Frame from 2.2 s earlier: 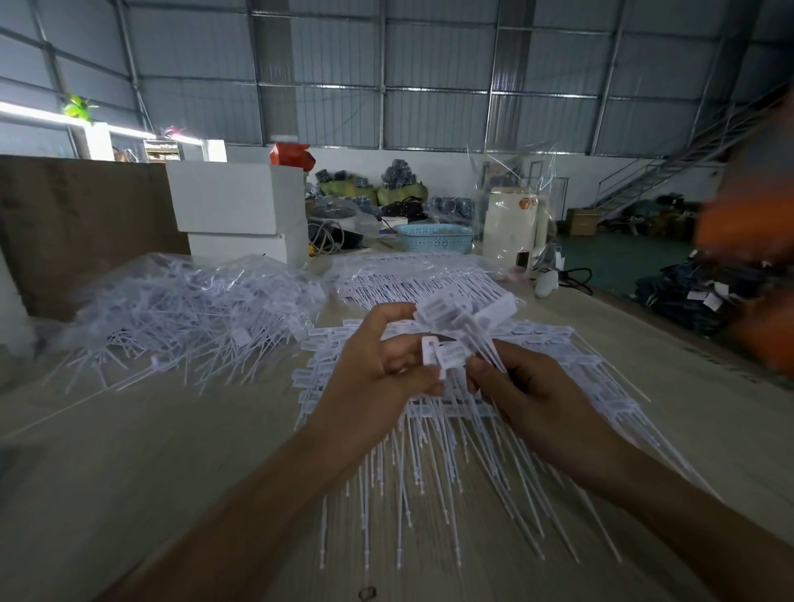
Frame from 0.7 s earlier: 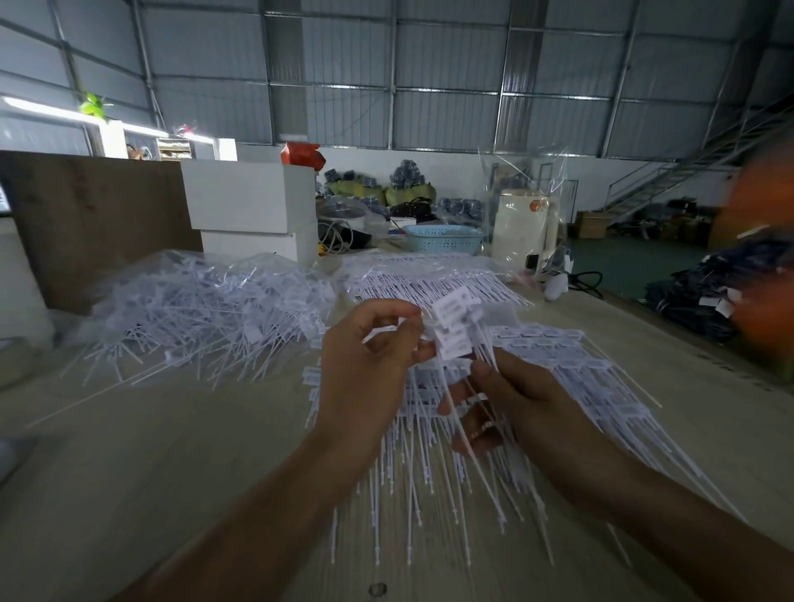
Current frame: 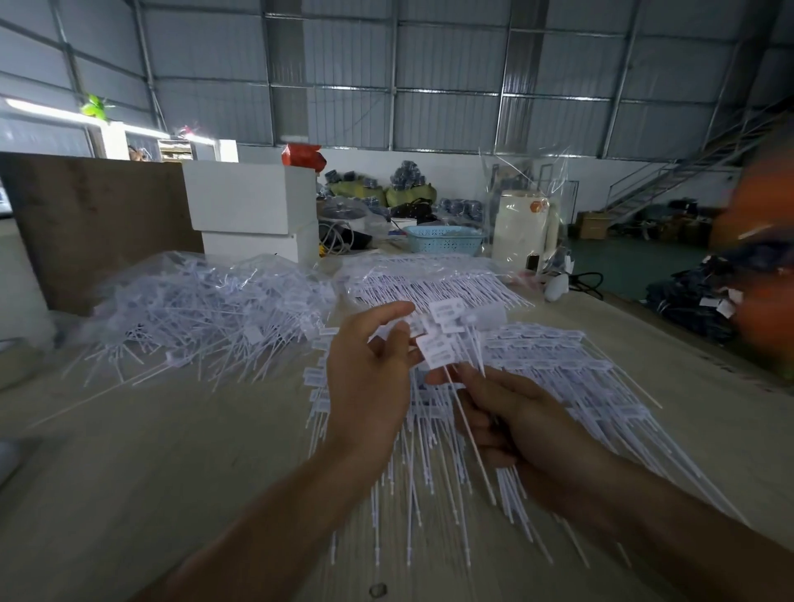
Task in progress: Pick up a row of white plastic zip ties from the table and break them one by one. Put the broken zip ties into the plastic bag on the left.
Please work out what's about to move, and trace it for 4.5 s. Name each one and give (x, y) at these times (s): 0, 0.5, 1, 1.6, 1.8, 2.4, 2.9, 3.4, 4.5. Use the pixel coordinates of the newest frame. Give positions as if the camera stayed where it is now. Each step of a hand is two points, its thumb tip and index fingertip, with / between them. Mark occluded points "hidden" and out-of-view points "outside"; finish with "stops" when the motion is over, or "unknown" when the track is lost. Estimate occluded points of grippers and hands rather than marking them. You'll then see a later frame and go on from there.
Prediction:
bunch of white zip ties: (457, 345) (457, 352) (431, 353) (379, 324) (266, 342) (220, 272) hidden hidden hidden
clear plastic bag of loose zip ties: (213, 309) (213, 309) (213, 309) (205, 300) (206, 303) (191, 298) (177, 284) (181, 289) (202, 302)
left hand: (402, 323)/(416, 301) (453, 309)/(433, 276) (464, 323)/(435, 314) (205, 312)/(175, 286) (124, 370)/(75, 306) (63, 237)/(77, 239) (59, 202)/(79, 212) (119, 243)/(86, 222) (190, 383)/(186, 383)
right hand: (457, 367)/(429, 390) (455, 376)/(462, 418) (424, 397)/(425, 425) (399, 352)/(393, 375) (296, 360)/(304, 370) (244, 294)/(249, 257) (227, 288)/(227, 270) (222, 294)/(215, 261) (231, 350)/(225, 355)

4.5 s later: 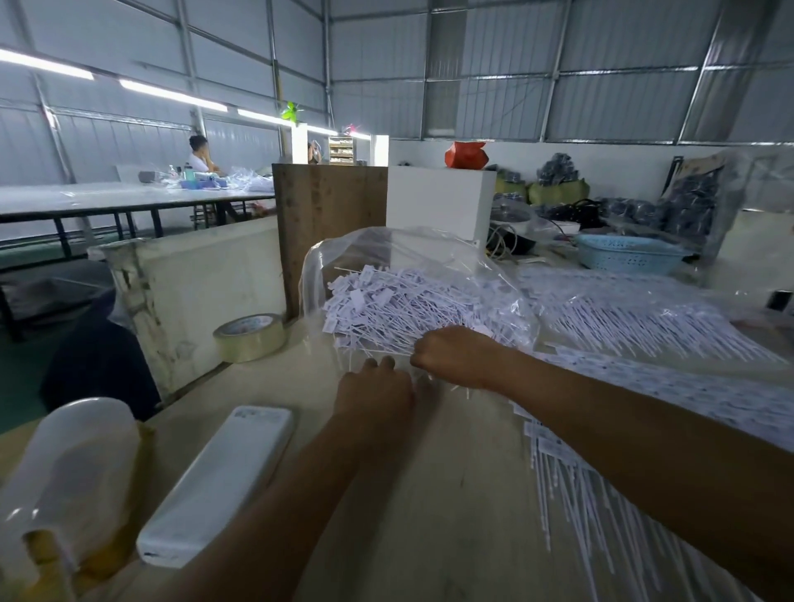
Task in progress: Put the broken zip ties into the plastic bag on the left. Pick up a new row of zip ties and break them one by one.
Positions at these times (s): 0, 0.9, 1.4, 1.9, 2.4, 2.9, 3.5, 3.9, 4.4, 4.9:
clear plastic bag of loose zip ties: (416, 307) (409, 300) (412, 290) (409, 293) (422, 291) (451, 315) stops
row of white zip ties: hidden hidden hidden hidden hidden (695, 432) (664, 426) (714, 392) (736, 383) (708, 329)
left hand: (407, 385)/(399, 382) (473, 391)/(459, 373) (489, 448)/(473, 430) (454, 348)/(461, 347) (362, 314)/(352, 266) (592, 420)/(602, 402) (581, 398)/(578, 393) (613, 356)/(631, 353) (561, 343)/(576, 337) (523, 296)/(532, 275)
right hand: (435, 357)/(427, 360) (460, 326)/(439, 329) (431, 351)/(422, 344) (442, 320)/(426, 306) (541, 268)/(552, 202) outside/(788, 446) (769, 435)/(739, 401) outside outside outside

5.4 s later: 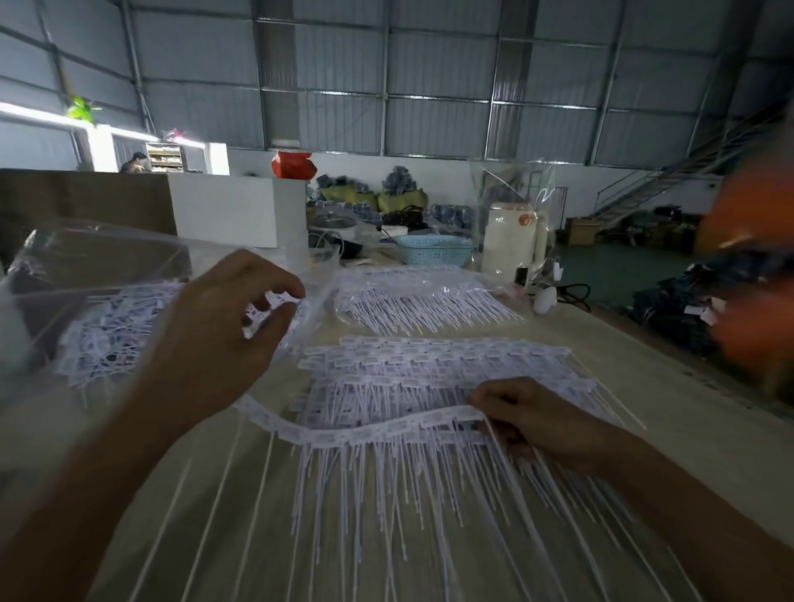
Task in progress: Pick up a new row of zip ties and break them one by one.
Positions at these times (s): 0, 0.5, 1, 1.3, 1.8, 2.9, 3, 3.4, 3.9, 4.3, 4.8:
row of white zip ties: (360, 434) (332, 410) (305, 433) (300, 444) (304, 459) (302, 451) (301, 453) (300, 457) (294, 448) stops
bunch of white zip ties: hidden hidden hidden hidden (545, 348) (483, 418) (482, 418) (480, 406) (473, 399) (476, 376) (512, 343)
left hand: (293, 299)/(306, 293) (453, 406)/(456, 388) (433, 406)/(437, 409) (437, 402)/(440, 413) (454, 414)/(454, 414) (427, 402)/(436, 399) (427, 400)/(435, 402) (415, 396)/(428, 417) (394, 403)/(440, 380) (432, 407)/(433, 382) (433, 403)/(432, 383)
right hand: (471, 394)/(484, 424) (463, 395)/(445, 394) (455, 400)/(462, 420) (462, 392)/(460, 409) (533, 347)/(520, 354) (451, 392)/(460, 420) (453, 395)/(456, 417) (456, 394)/(450, 408) (460, 393)/(447, 404) (460, 383)/(460, 397) (494, 347)/(464, 358)

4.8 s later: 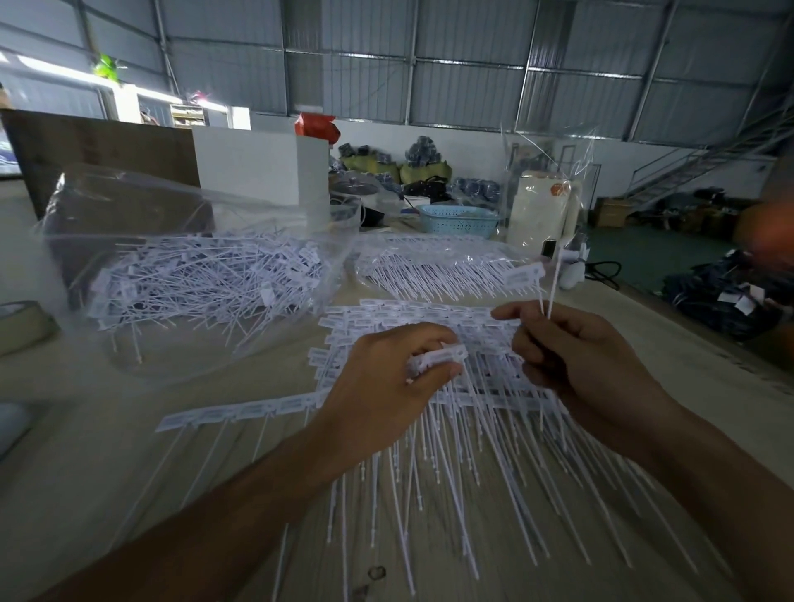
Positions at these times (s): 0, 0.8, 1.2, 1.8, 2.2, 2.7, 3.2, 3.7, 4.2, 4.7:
row of white zip ties: (316, 401) (353, 385) (344, 387) (337, 388) (328, 365) (334, 375) (333, 384) (358, 363) (351, 392) (344, 386)
bunch of white zip ties: (546, 304) (512, 348) (501, 343) (488, 331) (478, 334) (532, 304) (496, 323) (506, 326) (493, 336) (482, 334)
left hand: (458, 361)/(458, 341) (460, 376)/(466, 337) (442, 353)/(451, 353) (431, 338)/(455, 333) (411, 352)/(452, 334) (441, 368)/(457, 355) (448, 357)/(444, 327) (446, 365)/(453, 332) (437, 354)/(439, 377) (428, 339)/(447, 332)
right hand: (526, 307)/(493, 318) (488, 334)/(489, 373) (482, 346)/(477, 383) (480, 340)/(504, 386) (476, 352)/(487, 395) (526, 319)/(515, 351) (487, 339)/(460, 361) (483, 335)/(488, 371) (474, 353)/(474, 378) (472, 351)/(486, 401)

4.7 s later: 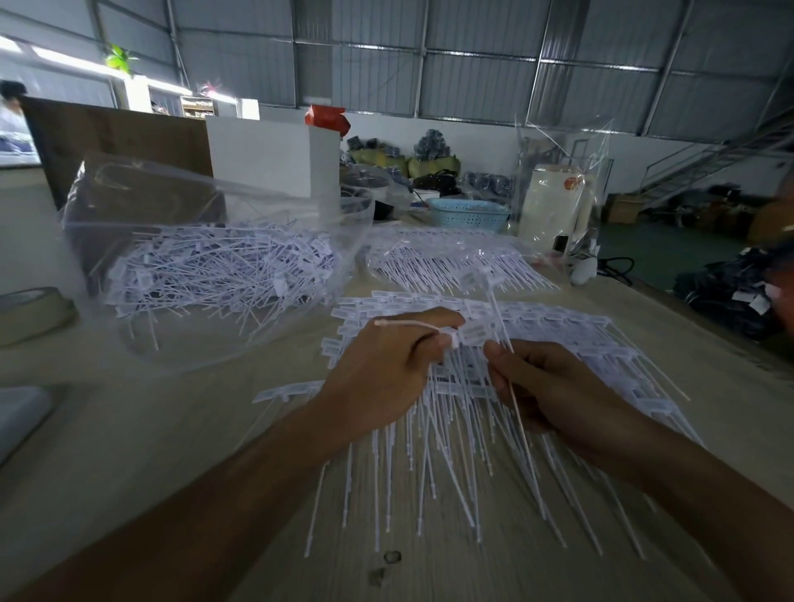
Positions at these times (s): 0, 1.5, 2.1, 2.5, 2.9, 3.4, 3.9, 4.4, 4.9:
row of white zip ties: (360, 375) (400, 360) (390, 380) (395, 380) (391, 377) (371, 358) (386, 372) (423, 365) (418, 365)
bunch of white zip ties: (499, 325) (520, 326) (513, 329) (515, 327) (499, 333) (492, 355) (502, 327) (504, 327) (504, 317)
left hand: (444, 330)/(463, 324) (463, 353)/(471, 322) (454, 352)/(455, 364) (456, 355)/(469, 348) (446, 338)/(466, 354) (428, 370)/(449, 373) (449, 351)/(459, 331) (479, 349)/(475, 335) (455, 332)/(462, 334)
right hand: (489, 342)/(502, 393) (497, 332)/(494, 364) (488, 344)/(504, 375) (493, 340)/(495, 367) (491, 340)/(509, 383) (485, 370)/(513, 407) (495, 342)/(479, 365) (484, 339)/(500, 370) (494, 334)/(497, 366)

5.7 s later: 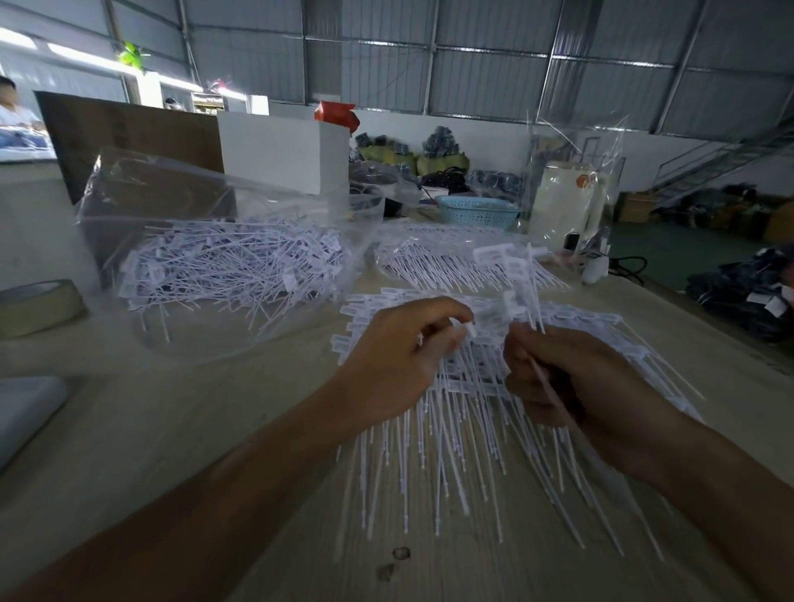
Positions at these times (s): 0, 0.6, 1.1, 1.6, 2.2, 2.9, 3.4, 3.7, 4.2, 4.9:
row of white zip ties: (422, 348) (400, 334) (354, 319) (443, 333) (441, 348) (427, 345) (414, 328) (404, 326) (321, 290) (433, 313)
bunch of white zip ties: (527, 313) (495, 341) (505, 369) (516, 322) (526, 333) (508, 343) (512, 342) (517, 335) (584, 306) (520, 323)
left hand: (459, 325)/(469, 321) (455, 345)/(468, 326) (395, 342)/(402, 324) (460, 333)/(485, 303) (472, 347)/(471, 355) (450, 367)/(467, 350) (434, 334)/(453, 307) (422, 331)/(438, 305) (351, 282)/(358, 263) (463, 315)/(474, 251)
right hand: (510, 328)/(531, 364) (486, 360)/(524, 401) (506, 411)/(536, 442) (513, 332)/(485, 362) (498, 348)/(504, 381) (491, 356)/(523, 400) (502, 365)/(547, 395) (508, 353)/(547, 390) (557, 332)/(594, 375) (502, 345)/(480, 375)

